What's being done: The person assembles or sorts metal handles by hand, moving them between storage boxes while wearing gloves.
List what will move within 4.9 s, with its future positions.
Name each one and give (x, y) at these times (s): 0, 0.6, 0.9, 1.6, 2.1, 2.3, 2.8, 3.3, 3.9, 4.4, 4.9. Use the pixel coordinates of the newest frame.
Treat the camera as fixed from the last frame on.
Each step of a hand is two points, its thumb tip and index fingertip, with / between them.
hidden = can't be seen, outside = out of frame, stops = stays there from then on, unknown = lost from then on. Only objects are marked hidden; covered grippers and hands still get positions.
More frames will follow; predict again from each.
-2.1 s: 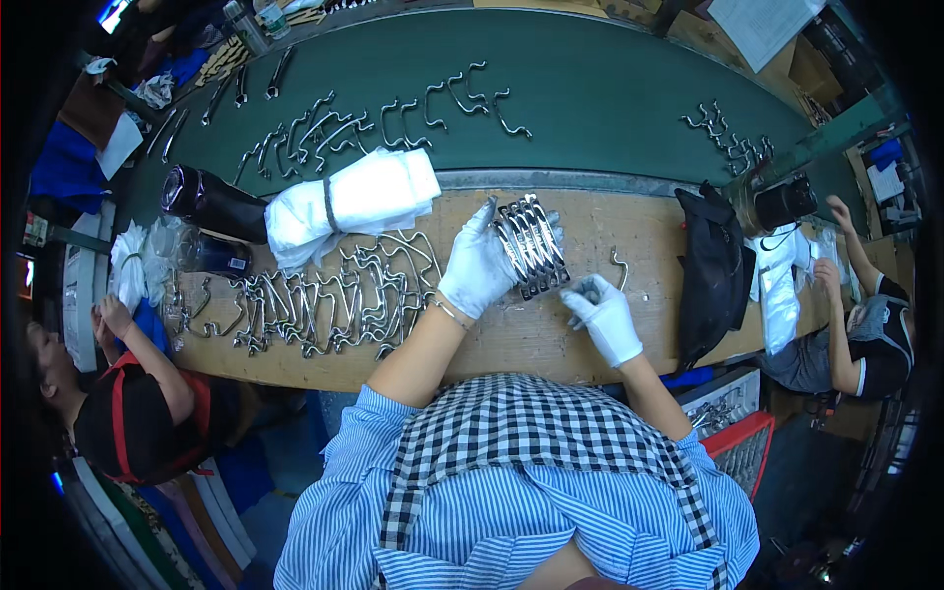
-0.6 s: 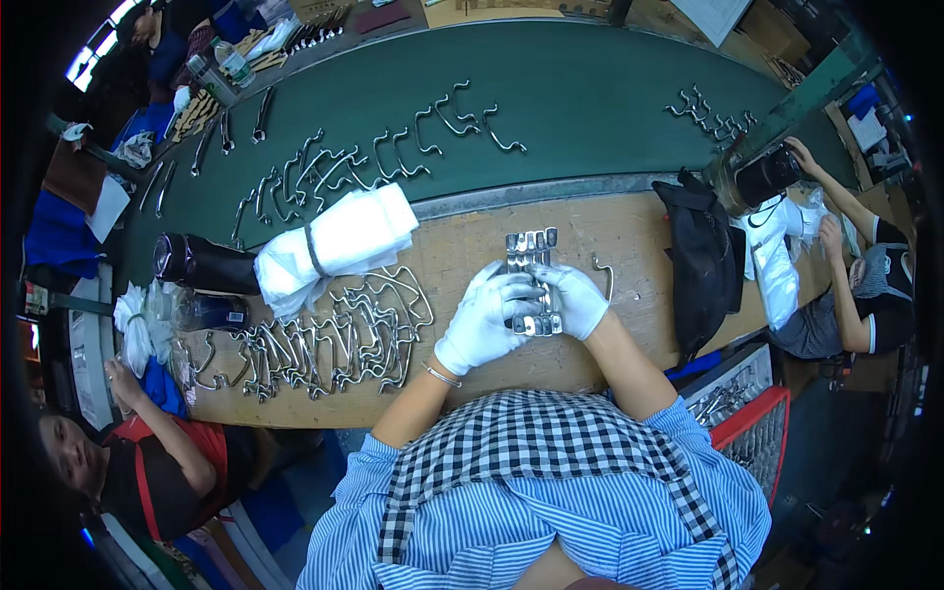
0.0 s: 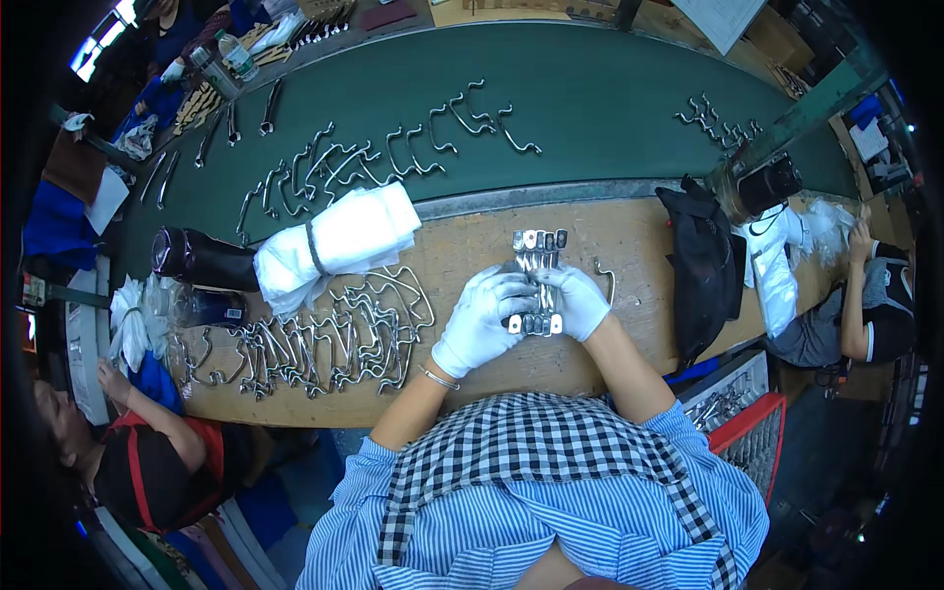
first bunch of chrome handles: (538, 280) (617, 120) (613, 96) (653, 107) stops
second bunch of chrome handles: (454, 127) (454, 127) (454, 127) (432, 131) (425, 132) (428, 141) (440, 164) (485, 283) (487, 298) (488, 305) (474, 305)
left hand: (530, 326)/(535, 303) (467, 271)/(457, 243) (387, 207)/(379, 190) (365, 158)/(353, 155) (400, 141)/(389, 141) (444, 147)/(425, 147) (439, 156)/(438, 153) (470, 241)/(489, 236) (454, 256)/(496, 260) (470, 252)/(517, 260) (466, 254)/(518, 267)
right hand: (539, 271)/(529, 265) (622, 120)/(622, 117) (602, 113)/(615, 97) (501, 137)/(496, 127) (477, 146)/(475, 142) (478, 144)/(482, 142) (495, 178)/(497, 175) (516, 285)/(513, 273) (516, 321)/(527, 288) (520, 333)/(537, 272) (569, 330)/(580, 294)

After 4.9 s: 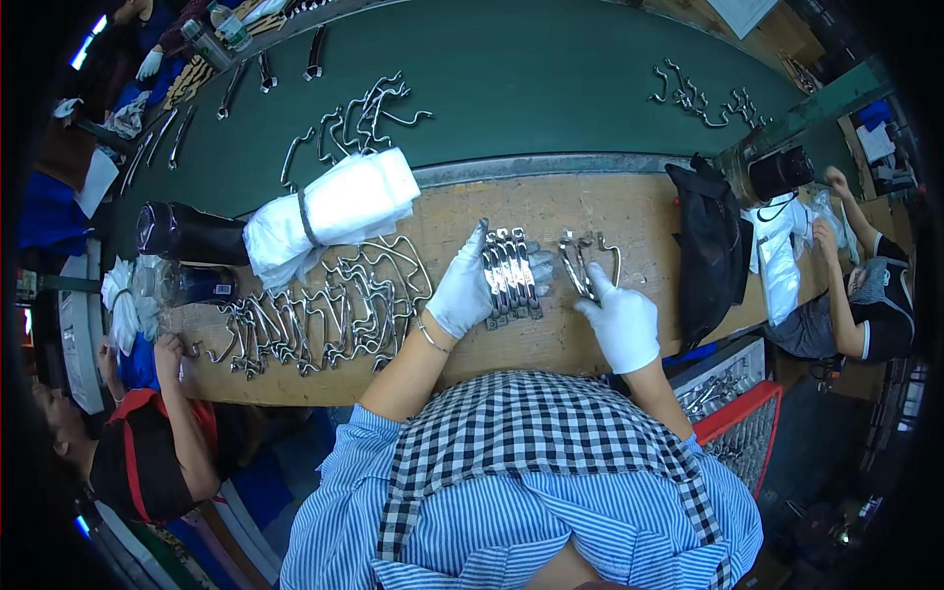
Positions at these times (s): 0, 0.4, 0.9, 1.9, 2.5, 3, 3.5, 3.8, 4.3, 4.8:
second bunch of chrome handles: (509, 276) (516, 278) (497, 267) (495, 241) (534, 274) (538, 273) (540, 271) (542, 262) (586, 112) (606, 68)
left hand: (481, 220)/(534, 236) (475, 223)/(529, 234) (445, 212)/(516, 217) (514, 271)/(523, 234) (530, 326)/(535, 301) (515, 323)/(530, 304) (515, 317)/(516, 299) (515, 313)/(524, 284) (467, 265)/(461, 232) (353, 185)/(340, 165)
right hand: (584, 303)/(596, 267) (549, 295)/(555, 271) (556, 290)/(561, 285) (539, 268)/(484, 298) (535, 261)/(519, 261) (538, 265)/(521, 260) (542, 275)/(524, 261) (530, 252)/(517, 251) (578, 110)/(575, 107) (616, 82)/(625, 70)

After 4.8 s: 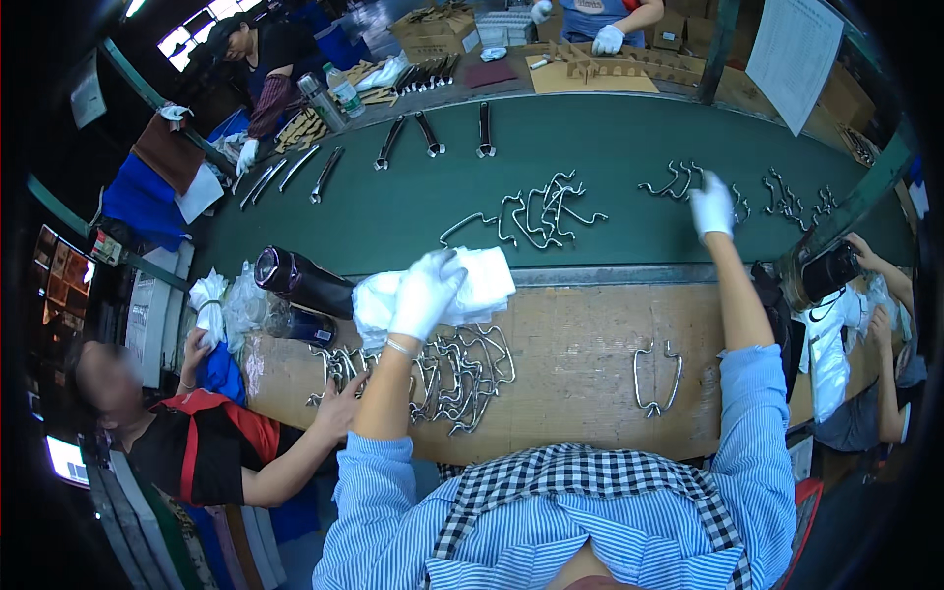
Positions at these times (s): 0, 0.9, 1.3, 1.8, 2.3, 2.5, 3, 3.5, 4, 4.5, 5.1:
second bunch of chrome handles: (687, 186) (732, 204) stops
third bunch of chrome handles: (531, 212) (553, 207) (565, 204) (576, 205) (578, 198) (579, 199) (578, 224) (569, 346) (569, 368) (574, 372) (582, 380)
left hand: (466, 272)/(456, 252) (521, 213)/(508, 208) (519, 202)/(507, 201) (565, 222)/(537, 214) (550, 218)/(541, 206) (546, 212)/(541, 209) (549, 242)/(544, 233) (549, 326)/(565, 321) (536, 325)/(576, 335) (549, 327)/(590, 342) (561, 326)/(606, 344)
right hand: (698, 192)/(706, 179) (570, 222)/(570, 221) (614, 209)/(613, 205) (605, 215)/(607, 215) (592, 211)/(593, 208) (583, 218)/(586, 217) (593, 249)/(595, 246) (587, 366)/(587, 351) (582, 403)/(602, 375) (585, 404)/(612, 358) (600, 401)/(630, 363)

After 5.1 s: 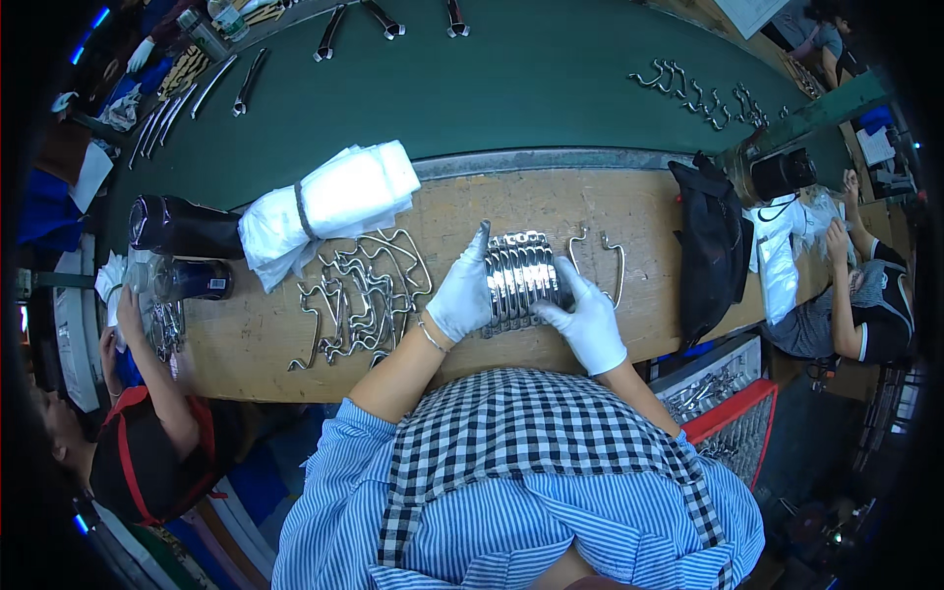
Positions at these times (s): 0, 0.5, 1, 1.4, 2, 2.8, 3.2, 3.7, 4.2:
third bunch of chrome handles: (519, 282) (516, 286) (515, 278) (517, 280) (514, 278) (504, 242) (517, 241) (520, 275) (524, 272)
left hand: (484, 222)/(539, 239) (465, 223)/(523, 232) (446, 224)/(530, 236) (448, 221)/(534, 236) (440, 217)/(535, 227) (484, 235)/(522, 213) (516, 263)/(530, 233) (509, 337)/(536, 313) (492, 322)/(511, 302)
right hand: (541, 304)/(569, 257) (485, 254)/(496, 201) (538, 358)/(522, 334) (569, 306)/(582, 252) (547, 323)/(559, 267) (545, 294)/(493, 317) (574, 250)/(477, 284) (524, 262)/(504, 261) (525, 273)/(507, 260)

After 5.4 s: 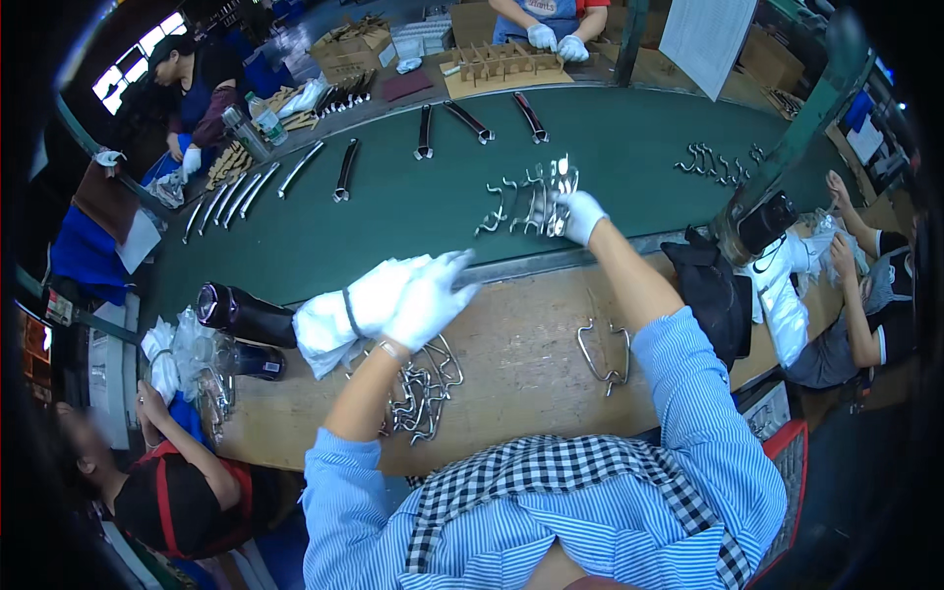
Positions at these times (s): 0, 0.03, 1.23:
third bunch of chrome handles: (537, 201) (547, 198) (570, 191)
single chrome handle: (627, 354) (627, 354) (641, 331)
left hand: (484, 284)/(476, 248) (476, 292)/(467, 257) (530, 404)/(532, 387)
right hand: (552, 196)/(545, 190) (561, 190)/(555, 185) (639, 336)/(651, 333)

